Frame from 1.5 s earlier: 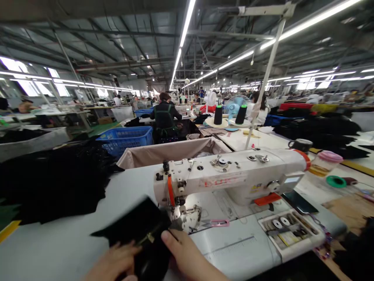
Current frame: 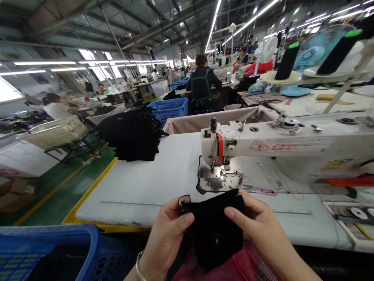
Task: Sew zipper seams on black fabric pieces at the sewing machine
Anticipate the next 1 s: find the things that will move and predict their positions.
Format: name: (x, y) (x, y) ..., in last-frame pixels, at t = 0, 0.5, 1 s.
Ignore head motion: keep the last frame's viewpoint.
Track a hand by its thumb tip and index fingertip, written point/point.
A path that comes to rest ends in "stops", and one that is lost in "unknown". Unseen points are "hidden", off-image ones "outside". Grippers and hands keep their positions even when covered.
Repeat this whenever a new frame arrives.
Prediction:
black fabric piece with zipper: (215, 230) (221, 233) (224, 237)
left hand: (195, 215)/(195, 205) (197, 209)/(196, 202) (193, 209)/(190, 198)
right hand: (226, 210)/(228, 214) (231, 209)/(239, 209) (230, 212)/(240, 212)

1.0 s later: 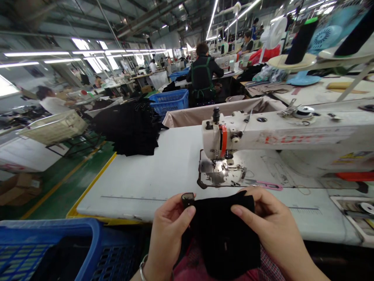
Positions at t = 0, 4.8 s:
right hand: (234, 208)/(243, 209) outside

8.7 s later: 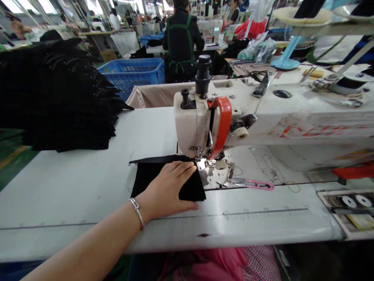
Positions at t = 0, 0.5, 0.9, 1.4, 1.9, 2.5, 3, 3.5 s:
left hand: (197, 208)/(196, 168) (187, 184)/(198, 168) (186, 198)/(199, 168) (181, 196)/(199, 170) (177, 183)/(199, 171) (179, 192)/(200, 173) stops

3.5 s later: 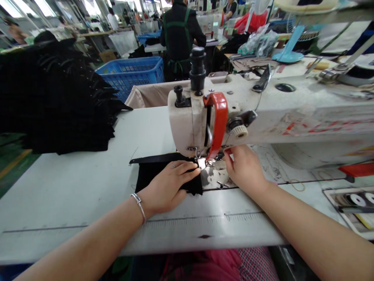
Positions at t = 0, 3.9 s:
left hand: (180, 191)/(202, 173) (198, 202)/(196, 191)
right hand: (222, 151)/(222, 152) (225, 179)/(226, 179)

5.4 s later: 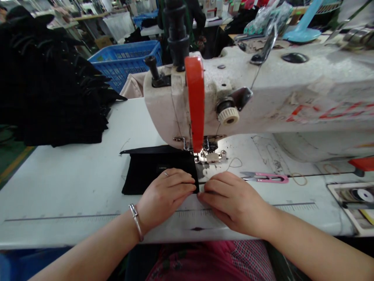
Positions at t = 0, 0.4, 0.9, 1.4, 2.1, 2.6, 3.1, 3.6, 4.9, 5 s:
black fabric piece with zipper: (159, 169) (158, 168) (156, 153) (155, 143) (154, 141) (152, 182) (160, 186) (179, 206) (175, 190) (174, 190)
left hand: (191, 191)/(198, 190) (188, 192)/(197, 190) (186, 175)/(194, 173) (184, 161)/(192, 161) (184, 156)/(191, 155) (189, 169)/(194, 166) (187, 171)/(194, 163) (183, 173)/(191, 161) (187, 239)/(199, 231) (193, 239)/(203, 230)
right hand: (209, 203)/(199, 200) (210, 200)/(195, 192) (204, 184)/(191, 176) (202, 172)/(193, 161) (201, 171)/(194, 161) (202, 172)/(196, 167) (202, 173)/(193, 164) (203, 177)/(192, 169) (206, 241)/(205, 242) (208, 244)/(205, 242)

